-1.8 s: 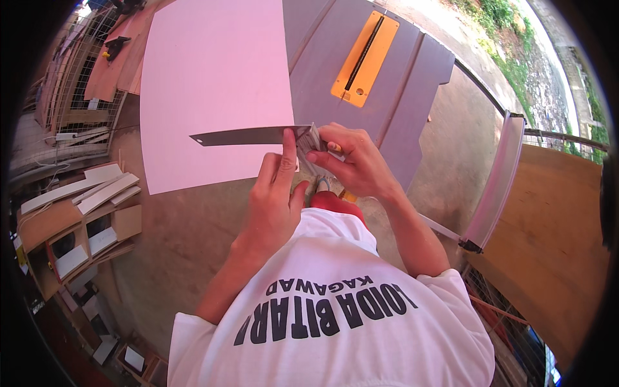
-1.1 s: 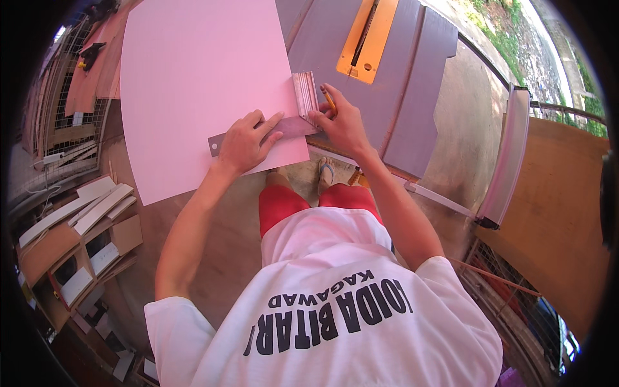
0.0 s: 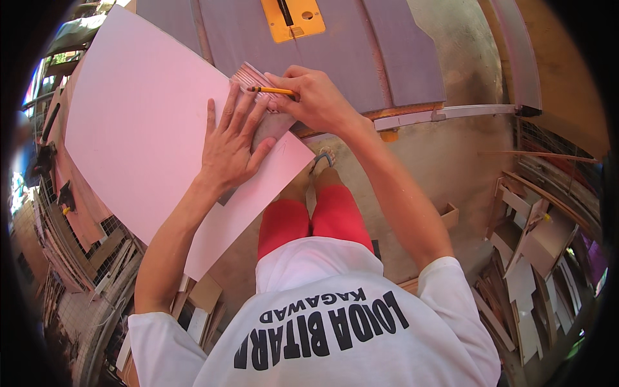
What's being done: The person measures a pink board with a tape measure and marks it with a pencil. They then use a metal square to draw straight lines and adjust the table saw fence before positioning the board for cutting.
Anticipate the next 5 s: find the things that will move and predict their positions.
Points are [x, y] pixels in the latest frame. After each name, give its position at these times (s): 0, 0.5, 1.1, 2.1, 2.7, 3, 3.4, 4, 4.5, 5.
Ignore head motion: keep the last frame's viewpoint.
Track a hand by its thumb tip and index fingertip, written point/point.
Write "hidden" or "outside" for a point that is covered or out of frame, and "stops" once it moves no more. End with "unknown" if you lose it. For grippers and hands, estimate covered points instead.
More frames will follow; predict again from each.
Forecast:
yellow pencil: [274, 91] [282, 105] [332, 150] [323, 168] stops
left hand: [270, 138]/[265, 96] [270, 140]/[269, 101] [274, 146]/[275, 106] stops
right hand: [270, 100]/[265, 75] [278, 103]/[281, 81] [313, 127]/[313, 129] [299, 147]/[305, 151] stops

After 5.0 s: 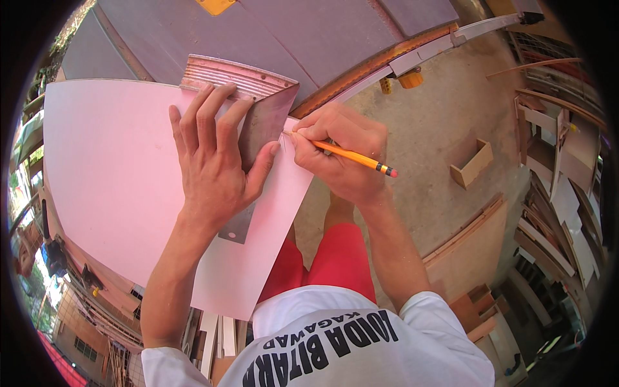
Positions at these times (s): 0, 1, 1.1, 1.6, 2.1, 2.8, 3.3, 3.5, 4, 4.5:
metal try square: [259, 130] [259, 133] [258, 132] [256, 132] [256, 132] [258, 130] [251, 134] [229, 113] [327, 216] [300, 181]
yellow pencil: [344, 153] [359, 126] [358, 120] [349, 116] [349, 118] [393, 112] [316, 141] [320, 159] [330, 209] [334, 214]
left hand: [265, 143]/[248, 96] [269, 146]/[248, 99] [267, 147]/[247, 99] [266, 151]/[244, 102] [265, 152]/[243, 102] [270, 151]/[243, 102] [251, 142]/[242, 74] [228, 147]/[198, 64] [289, 250]/[327, 212] [269, 191]/[301, 171]
right hand: [300, 133]/[312, 135] [312, 120]/[321, 124] [312, 116]/[322, 121] [303, 115]/[313, 121] [302, 115]/[313, 123] [341, 105]/[337, 113] [294, 150]/[296, 165] [296, 176]/[296, 179] [311, 228]/[314, 228] [318, 229]/[308, 222]

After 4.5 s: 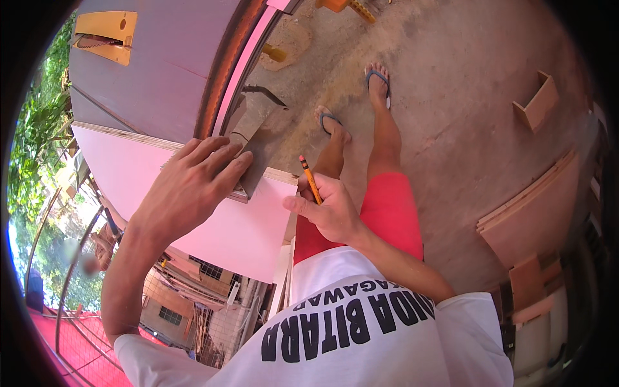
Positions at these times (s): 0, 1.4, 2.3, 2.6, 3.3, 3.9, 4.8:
metal try square: [250, 160] [257, 164] [259, 161] [259, 163] [258, 162] [258, 161] [190, 313]
yellow pencil: [311, 181] [320, 167] [319, 158] [320, 160] [317, 172] [317, 164] [401, 145]
left hand: [219, 177]/[245, 151] [224, 183]/[250, 152] [227, 184]/[253, 154] [229, 184]/[254, 155] [230, 181]/[253, 154] [230, 179]/[254, 153] [234, 338]/[186, 334]
right hand: [284, 202]/[288, 192] [284, 168]/[294, 170] [284, 159]/[297, 167] [286, 162]/[298, 169] [284, 169]/[297, 175] [285, 163]/[298, 171] [381, 155]/[386, 150]

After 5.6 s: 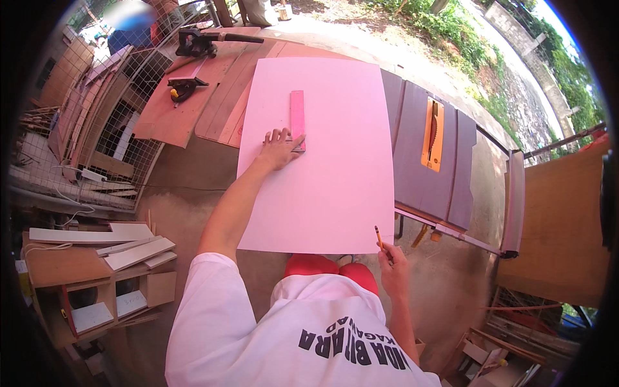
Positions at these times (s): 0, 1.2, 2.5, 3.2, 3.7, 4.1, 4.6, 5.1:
metal try square: [297, 126] [163, 110] hidden [172, 103] stops
yellow pencil: [381, 243] [367, 288] [69, 354] hidden hidden hidden hidden hidden
left hand: [294, 155]/[302, 133] [160, 132]/[156, 124] unknown
right hand: [381, 252]/[381, 242] [362, 286]/[363, 283] [298, 353]/[308, 349] unknown

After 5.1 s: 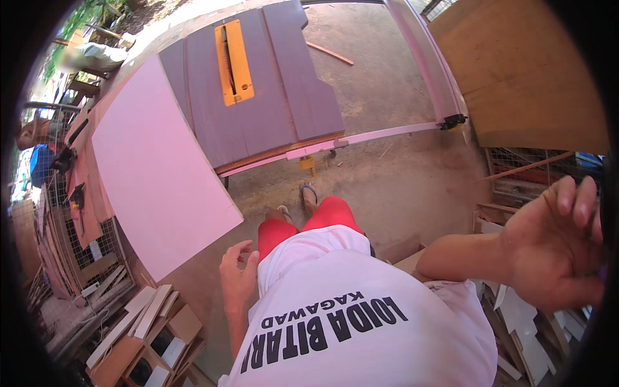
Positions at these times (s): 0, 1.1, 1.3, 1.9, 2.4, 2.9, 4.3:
aluminum table saw fence: [427, 53] [425, 56] [423, 57] [421, 50] [414, 59] [410, 63] [413, 57]
left hand: [257, 255]/[252, 243] [431, 121]/[429, 120] [427, 124]/[431, 122] [430, 137]/[430, 137] [431, 155]/[435, 150] [434, 153]/[441, 148] [441, 154]/[444, 150]

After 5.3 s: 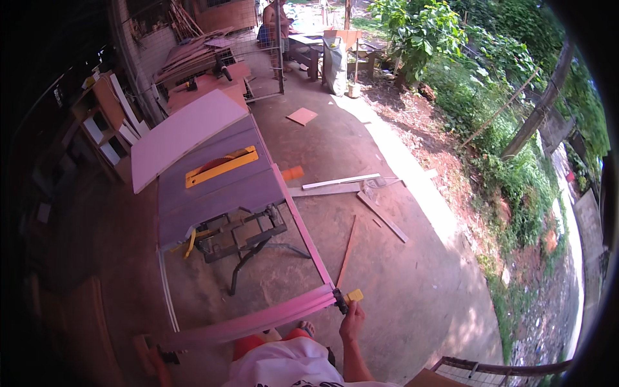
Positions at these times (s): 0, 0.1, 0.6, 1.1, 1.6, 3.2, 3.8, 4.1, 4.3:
aluminum table saw fence: [251, 321] [251, 321] [259, 318] [240, 308] [222, 263] [238, 224] [240, 224] [237, 225] [235, 223]
left hand: [151, 344]/[154, 342] [152, 344]/[154, 342] [157, 340]/[163, 345] [155, 340]/[158, 347] [143, 287]/[149, 295] [153, 254]/[161, 259] [155, 256]/[161, 259] [150, 256]/[156, 259] [151, 252]/[157, 258]
right hand: [354, 301]/[344, 305] [353, 301]/[344, 305] [354, 282]/[356, 289] [368, 244]/[364, 250] [343, 211]/[344, 209] [359, 173]/[356, 165] [366, 166]/[360, 150] [360, 160]/[362, 149] [355, 163]/[358, 153]

